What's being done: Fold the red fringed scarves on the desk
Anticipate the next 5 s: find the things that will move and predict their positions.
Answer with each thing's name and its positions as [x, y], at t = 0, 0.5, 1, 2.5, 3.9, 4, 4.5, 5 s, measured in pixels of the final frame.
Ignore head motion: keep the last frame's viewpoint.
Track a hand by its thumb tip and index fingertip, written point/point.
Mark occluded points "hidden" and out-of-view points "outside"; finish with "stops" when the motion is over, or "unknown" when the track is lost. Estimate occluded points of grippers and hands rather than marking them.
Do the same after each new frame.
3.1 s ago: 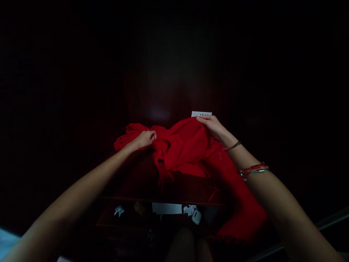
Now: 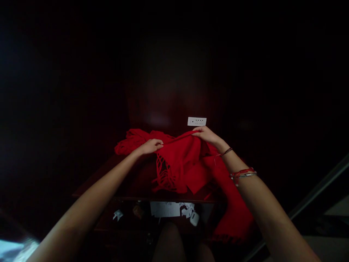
red fringed scarf: [182, 160] [170, 161] [157, 168] [160, 165] [160, 144] [160, 143] [181, 152] [185, 155]
left hand: [165, 145]/[163, 147] [163, 119]/[164, 123] [132, 140]/[128, 134] [129, 142]/[131, 140] [105, 112]/[104, 111] [101, 114]/[98, 113] [183, 135]/[183, 128] [178, 140]/[179, 139]
right hand: [191, 135]/[191, 137] [174, 140]/[174, 141] [182, 145]/[181, 147] [202, 158]/[202, 158] [217, 132]/[217, 134] [220, 132]/[219, 133] [196, 120]/[195, 122] [199, 137]/[197, 138]

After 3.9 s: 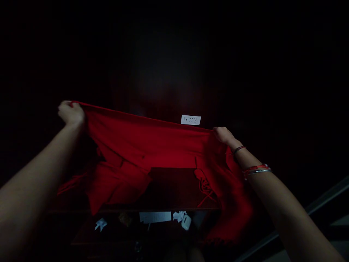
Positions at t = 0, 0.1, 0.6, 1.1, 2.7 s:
red fringed scarf: [150, 146] [150, 144] [174, 155] [179, 159] [171, 144]
left hand: [81, 107]/[79, 105] [75, 109]/[71, 108] [176, 137]/[176, 128] [171, 143]/[171, 141] [132, 112]/[130, 116]
right hand: [212, 133]/[212, 134] [216, 133]/[215, 134] [191, 120]/[190, 122] [194, 139]/[192, 140] [231, 113]/[226, 115]

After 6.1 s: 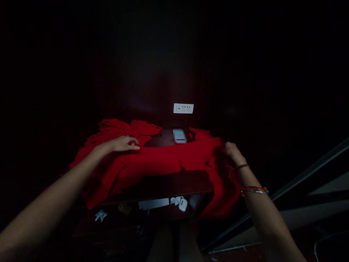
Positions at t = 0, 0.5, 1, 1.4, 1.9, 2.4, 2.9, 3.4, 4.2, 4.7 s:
left hand: [139, 149]/[138, 148] [143, 152]/[148, 152] [143, 173]/[145, 169] [148, 164]/[157, 162] [169, 182]/[173, 162] [185, 162]/[190, 158] [184, 158]/[188, 157] [187, 160]/[190, 159] [182, 158]/[189, 158] [185, 166]/[188, 165]
right hand: [223, 150]/[222, 151] [216, 160]/[212, 157] unknown

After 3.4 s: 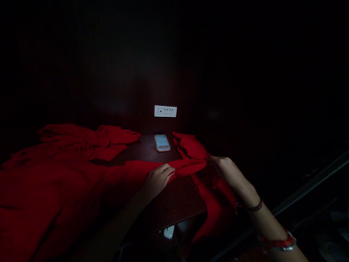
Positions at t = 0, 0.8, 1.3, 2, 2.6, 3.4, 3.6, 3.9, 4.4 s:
red fringed scarf: [134, 178] [131, 179] [128, 183] [129, 181] [127, 183] [127, 181] [126, 182] [130, 181] [139, 181]
left hand: [172, 173]/[175, 172] [165, 172]/[174, 170] [169, 182]/[173, 179] [169, 178]/[171, 177] [170, 182]/[171, 181] [169, 181]/[170, 180] [170, 179]/[170, 177] [169, 185]/[174, 179] [137, 175]/[146, 165]
right hand: [211, 163]/[207, 164] [208, 178]/[205, 182] [194, 200]/[190, 195] [192, 195]/[192, 194] [195, 189]/[197, 188] [191, 202]/[191, 201] [197, 192]/[193, 190] [210, 171]/[204, 171] [217, 139]/[212, 138]

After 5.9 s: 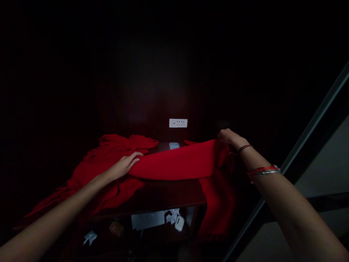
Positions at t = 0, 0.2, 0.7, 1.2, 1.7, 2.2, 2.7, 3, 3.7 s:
red fringed scarf: [161, 166] [159, 173] [158, 176] [153, 163] [152, 154] [153, 158] [155, 180] [161, 181] [162, 178]
left hand: [139, 160]/[144, 157] [136, 169]/[136, 169] [129, 171]/[131, 172] [122, 159]/[125, 155] [111, 144]/[114, 144] [110, 168]/[120, 166] [141, 171]/[142, 172] [164, 173]/[161, 163] [162, 175]/[157, 165]
right hand: [222, 141]/[219, 143] [218, 146]/[216, 148] [218, 146]/[215, 148] [220, 141]/[218, 143] [211, 140]/[209, 141] [217, 155]/[213, 155] [214, 173]/[212, 176] [200, 158]/[197, 156] [208, 153]/[208, 155]

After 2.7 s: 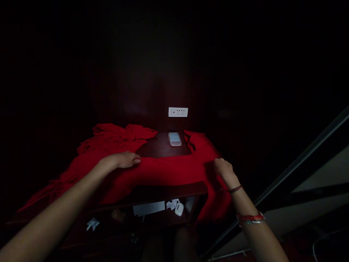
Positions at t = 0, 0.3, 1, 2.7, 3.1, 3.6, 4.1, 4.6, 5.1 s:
red fringed scarf: [155, 171] [162, 171] [163, 168] [151, 154] [146, 160] [142, 161] [137, 159] [135, 158] [144, 147]
left hand: [141, 163]/[141, 163] [164, 164]/[161, 154] [163, 166]/[156, 155] [150, 135]/[151, 139] [152, 140]/[150, 143] [138, 133]/[135, 138] [129, 132]/[128, 136] [116, 129]/[115, 132] [118, 133]/[115, 135]
right hand: [216, 164]/[213, 166] [202, 149]/[199, 146] [210, 144]/[209, 145] [198, 151]/[194, 144] [163, 147]/[166, 149] [186, 156]/[190, 158] [178, 162]/[175, 155] [175, 157]/[179, 157] [201, 123]/[200, 125]

